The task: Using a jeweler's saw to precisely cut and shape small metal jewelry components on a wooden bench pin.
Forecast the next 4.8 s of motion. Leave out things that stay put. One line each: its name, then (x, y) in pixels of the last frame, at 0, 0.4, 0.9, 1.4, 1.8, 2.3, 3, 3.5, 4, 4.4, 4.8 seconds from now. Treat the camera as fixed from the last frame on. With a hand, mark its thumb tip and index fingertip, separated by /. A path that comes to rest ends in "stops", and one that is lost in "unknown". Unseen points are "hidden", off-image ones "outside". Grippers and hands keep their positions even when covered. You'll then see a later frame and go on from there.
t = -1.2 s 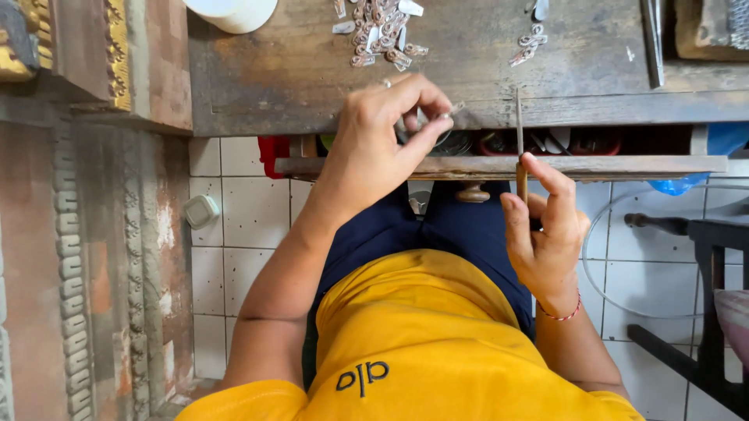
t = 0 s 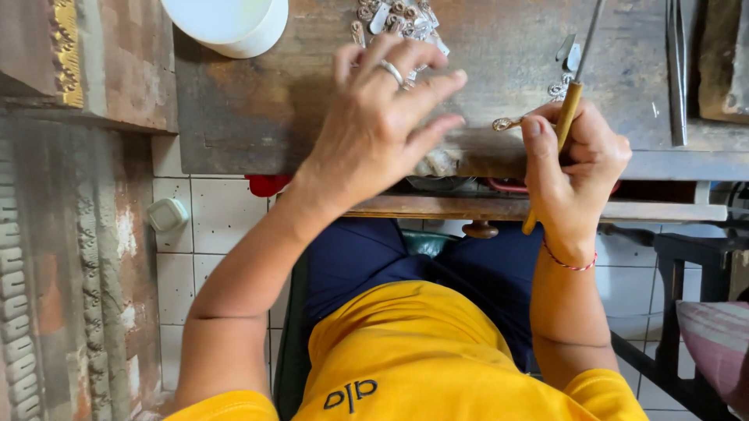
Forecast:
needle file with wooden handle: (576, 84) (511, 131) (457, 175) (470, 178) (464, 184) (461, 190) (447, 169) (460, 169) (455, 182) (483, 179) (466, 199)
small silver jewelry piece: (507, 123) (461, 164) (432, 152) (440, 152) (440, 152) (449, 149) (451, 144) (449, 144) (447, 143) stops
left hand: (461, 117)/(457, 74) (457, 176)/(454, 154) (434, 155)/(429, 138) (431, 151)/(420, 167) (429, 152)/(426, 164) (419, 159)/(425, 170) (423, 152)/(420, 163) (432, 152)/(428, 162) (427, 152)/(414, 168) (430, 157)/(424, 170) (423, 154)/(414, 167)
right hand: (536, 113)/(528, 127) (484, 159)/(479, 173) (465, 208)/(467, 181) (475, 211)/(479, 183) (471, 216)/(471, 192) (472, 223)/(467, 198) (458, 211)/(454, 179) (468, 213)/(471, 176) (464, 227)/(462, 194) (486, 216)/(479, 184) (476, 233)/(475, 206)

